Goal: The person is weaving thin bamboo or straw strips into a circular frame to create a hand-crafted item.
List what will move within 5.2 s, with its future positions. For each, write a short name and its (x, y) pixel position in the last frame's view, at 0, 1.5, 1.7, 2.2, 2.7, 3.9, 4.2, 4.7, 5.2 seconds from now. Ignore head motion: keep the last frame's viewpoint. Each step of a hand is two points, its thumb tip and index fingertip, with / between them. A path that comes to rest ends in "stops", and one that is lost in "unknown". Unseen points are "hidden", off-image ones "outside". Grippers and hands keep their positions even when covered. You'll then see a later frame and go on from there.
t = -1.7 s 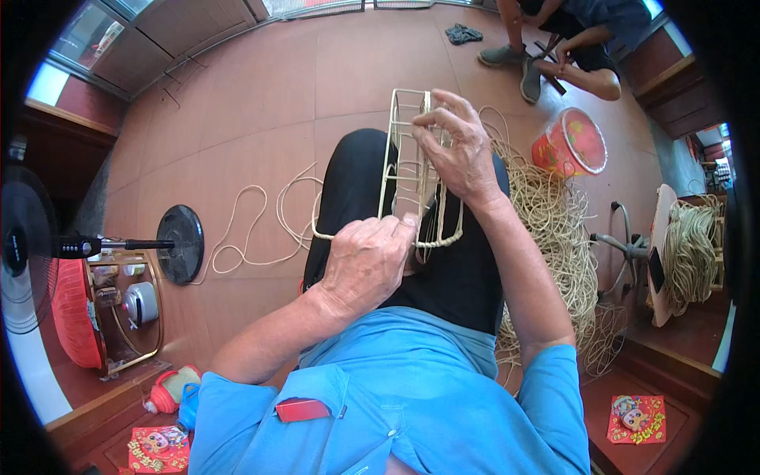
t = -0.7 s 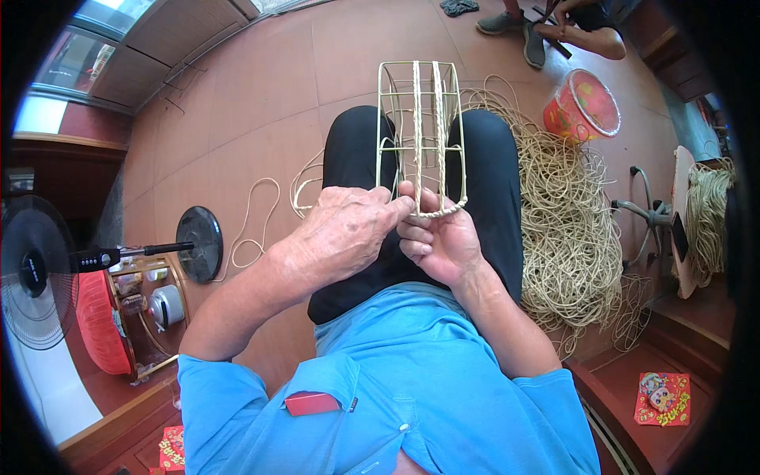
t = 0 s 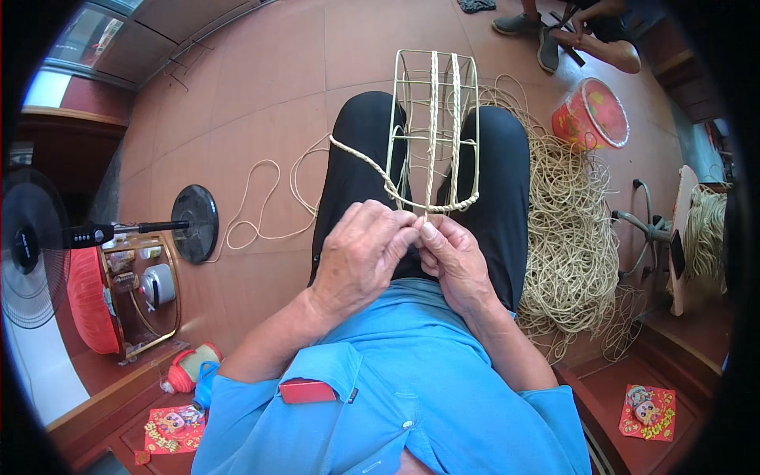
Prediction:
long twisted straw cord: (374, 165) (371, 237) (408, 234) (322, 236) (349, 210) (358, 226) (354, 219) (377, 162) (354, 241)
left hand: (412, 234)/(410, 221) (250, 246)/(251, 236) (385, 238)/(380, 211) (212, 263)/(216, 264) (231, 237)/(234, 220) (409, 211)/(421, 181) (408, 201)/(421, 193) (409, 235)/(420, 243) (260, 259)/(259, 277)
right hand: (426, 223)/(412, 230) (435, 207)/(441, 202) (436, 206)/(439, 200) (435, 206)/(443, 202) (431, 207)/(438, 204) (430, 208)/(431, 197) (431, 210)/(433, 199) (427, 218)/(434, 202) (425, 212)/(441, 206)

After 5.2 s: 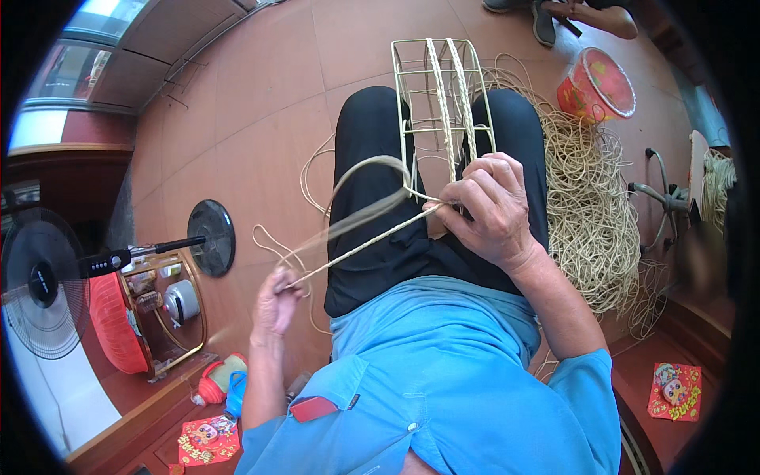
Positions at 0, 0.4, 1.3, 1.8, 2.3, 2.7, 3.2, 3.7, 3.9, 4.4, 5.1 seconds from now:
wire basket frame: (444, 116) (442, 115) (443, 116) (442, 115) (443, 114) (442, 117) (439, 117) (438, 115) (433, 113) (437, 116) (429, 116)
long twisted straw cord: (368, 242) (352, 264) (341, 212) (374, 215) (372, 227) (398, 251) (367, 212) (328, 237) (317, 251) (368, 183) (332, 229)
left hand: (276, 268)/(278, 287) (213, 338)/(207, 338) (191, 314)/(191, 315) (355, 257)/(367, 239) (432, 224)/(437, 195) (377, 280)/(367, 283) (275, 265)/(271, 253) (218, 294)/(218, 290) (181, 348)/(175, 354) (389, 212)/(385, 194) (175, 315)/(170, 320)
right hand: (436, 206)/(451, 199) (441, 204)/(453, 199) (429, 198)/(446, 191) (435, 201)/(446, 193) (454, 206)/(447, 194) (433, 212)/(447, 200) (424, 207)/(447, 203) (426, 203)/(448, 202) stops

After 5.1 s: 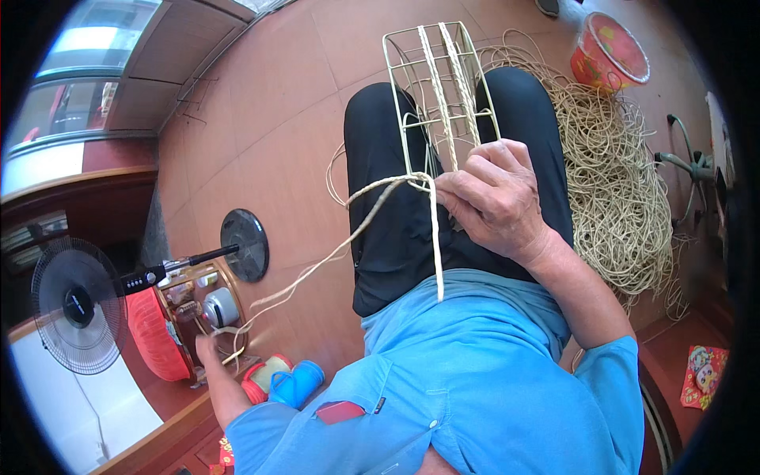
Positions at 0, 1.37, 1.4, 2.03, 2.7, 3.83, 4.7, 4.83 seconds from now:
wire basket frame: (441, 104) (457, 104) (458, 104) (459, 103) (455, 103) (454, 103) (445, 103) (439, 104)
long twisted straw cord: (362, 224) (388, 242) (383, 241) (392, 166) (359, 225) (411, 205) (360, 243) (368, 214)
left hand: (212, 317)/(208, 322) (340, 284)/(332, 293) (324, 285)/(316, 293) (347, 229)/(350, 215) (224, 323)/(225, 322) (436, 221)/(433, 238) (236, 327)/(235, 330) (243, 297)/(237, 290)
right hand: (447, 192)/(457, 188) (452, 198)/(465, 191) (453, 198)/(466, 191) (445, 189)/(470, 192) (437, 190)/(448, 184) (464, 203)/(458, 188) (446, 196)/(459, 194) (435, 199)/(448, 196)

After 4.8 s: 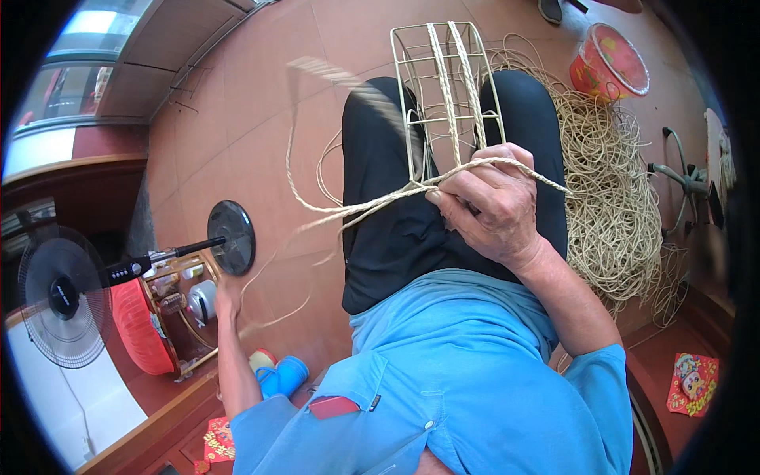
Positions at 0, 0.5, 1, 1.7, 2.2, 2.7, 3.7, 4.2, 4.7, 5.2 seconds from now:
wire basket frame: (448, 102) (465, 103) (459, 101) (464, 102) (465, 102) (464, 100) (466, 104) stops
long twisted straw cord: (362, 208) (396, 207) (349, 199) (388, 182) (361, 183) (386, 159) (408, 245) (372, 221) (406, 207) (359, 228)
left hand: (230, 286)/(224, 279) (374, 219)/(368, 216) (243, 235)/(238, 231) (384, 225)/(383, 196) (250, 239)/(248, 249) (376, 231)/(383, 208) (383, 277)/(376, 287) (238, 265)/(234, 258) (377, 207)/(379, 196) (190, 320)/(186, 322)
right hand: (436, 197)/(450, 195) (449, 192)/(464, 190) (444, 190)/(460, 193) (449, 190)/(466, 195) (447, 186)/(460, 188) (452, 190)/(456, 184) (451, 198)/(462, 190) (442, 194)/(458, 193) (451, 199)/(468, 198) (453, 202)/(471, 202)

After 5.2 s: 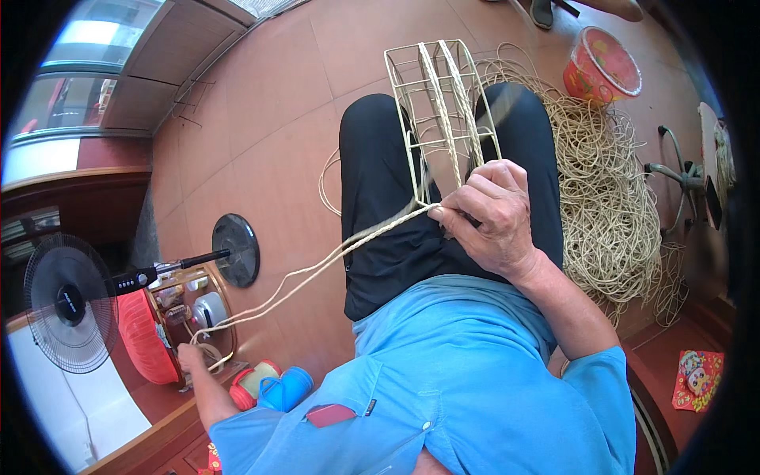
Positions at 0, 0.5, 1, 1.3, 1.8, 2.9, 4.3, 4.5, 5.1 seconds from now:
wire basket frame: (442, 121) (444, 133) (447, 135) (443, 131) (446, 137) (442, 141) (449, 159) (447, 157) (431, 5)
long twisted straw cord: (354, 243) (408, 218) (373, 224) (426, 216) (433, 191) (427, 155) (429, 158) (427, 153) (399, 71)
left hand: (195, 339)/(191, 341) (397, 237)/(395, 199) (300, 251)/(292, 215) (418, 220)/(413, 205) (420, 159)/(405, 151) (412, 87)/(397, 82) (414, 71)/(414, 74) (412, 69)/(411, 75) (405, 8)/(400, 4)
right hand: (436, 212)/(453, 210) (437, 223)/(451, 219) (437, 224)/(452, 223) (435, 223)/(448, 220) (493, 193)/(504, 168) (471, 240)/(472, 230) (475, 272)/(469, 261) (475, 271)/(469, 260) (542, 55)/(529, 49)

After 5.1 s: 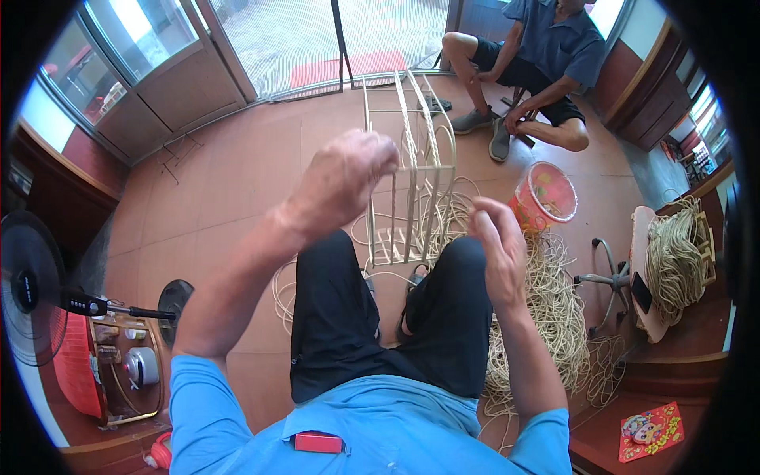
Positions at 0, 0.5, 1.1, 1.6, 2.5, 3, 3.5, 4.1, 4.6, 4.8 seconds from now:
wire basket frame: (407, 169) (396, 236) (393, 257) (392, 269) stops
long twisted straw cord: (370, 220) (341, 252) (276, 287) (271, 289) (284, 311) stops
left hand: (388, 168)/(385, 164) (370, 291)/(374, 286) (363, 208)/(355, 202) (375, 186)/(369, 181) (374, 177)/(372, 181) (375, 181)/(375, 186) stops
right hand: (479, 215)/(471, 206) (419, 256)/(420, 255) (416, 301)/(418, 290) (409, 320)/(416, 307) (435, 290)/(445, 274) (412, 182)/(409, 176) (409, 185)/(404, 184) (412, 183)/(408, 186) stops

